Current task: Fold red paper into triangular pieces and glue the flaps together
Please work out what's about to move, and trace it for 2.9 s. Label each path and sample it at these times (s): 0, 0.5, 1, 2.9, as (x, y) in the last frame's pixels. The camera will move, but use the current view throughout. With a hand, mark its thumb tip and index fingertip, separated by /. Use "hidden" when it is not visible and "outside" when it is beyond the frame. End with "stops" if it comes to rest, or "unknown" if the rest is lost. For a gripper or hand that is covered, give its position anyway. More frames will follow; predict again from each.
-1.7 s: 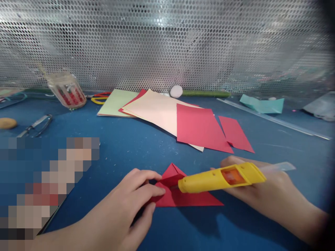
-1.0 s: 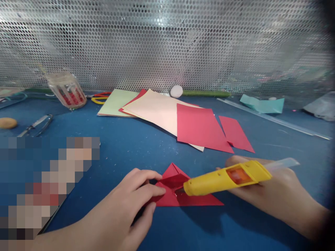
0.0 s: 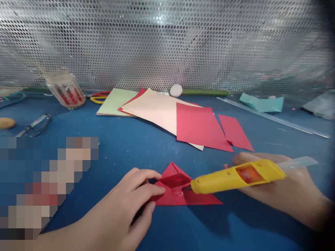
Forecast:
yellow hot glue gun: (246, 176) (237, 181) (229, 181) (248, 175)
left hand: (149, 197)/(170, 195) (148, 198)/(167, 192) (144, 198)/(165, 204) (145, 199)/(164, 205)
right hand: (225, 167)/(242, 180) (216, 175)/(239, 185) (210, 176)/(222, 180) (223, 162)/(231, 169)

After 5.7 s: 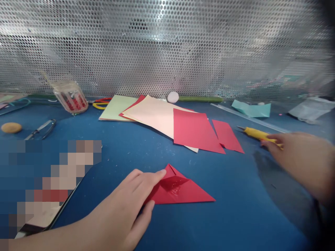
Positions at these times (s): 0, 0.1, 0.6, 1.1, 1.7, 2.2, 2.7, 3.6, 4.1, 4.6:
left hand: (145, 198)/(169, 176) (145, 198)/(170, 177) (139, 205)/(170, 190) (138, 207)/(167, 191) (151, 212)/(172, 196) (158, 218)/(172, 197) (158, 217)/(173, 198) (161, 222)/(176, 198) (158, 245)/(178, 196) outside/(177, 201)

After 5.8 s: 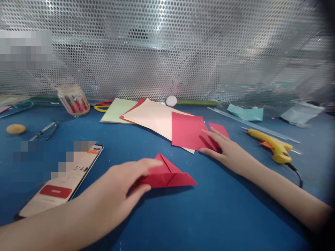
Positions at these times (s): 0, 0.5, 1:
small folded red paper triangle: (165, 175) (133, 121) (127, 128)
left hand: (143, 180)/(161, 168) (112, 126)/(120, 129) (117, 133)/(116, 129)
right hand: (199, 147)/(201, 131) (198, 145)/(201, 137) (199, 146)/(200, 140)

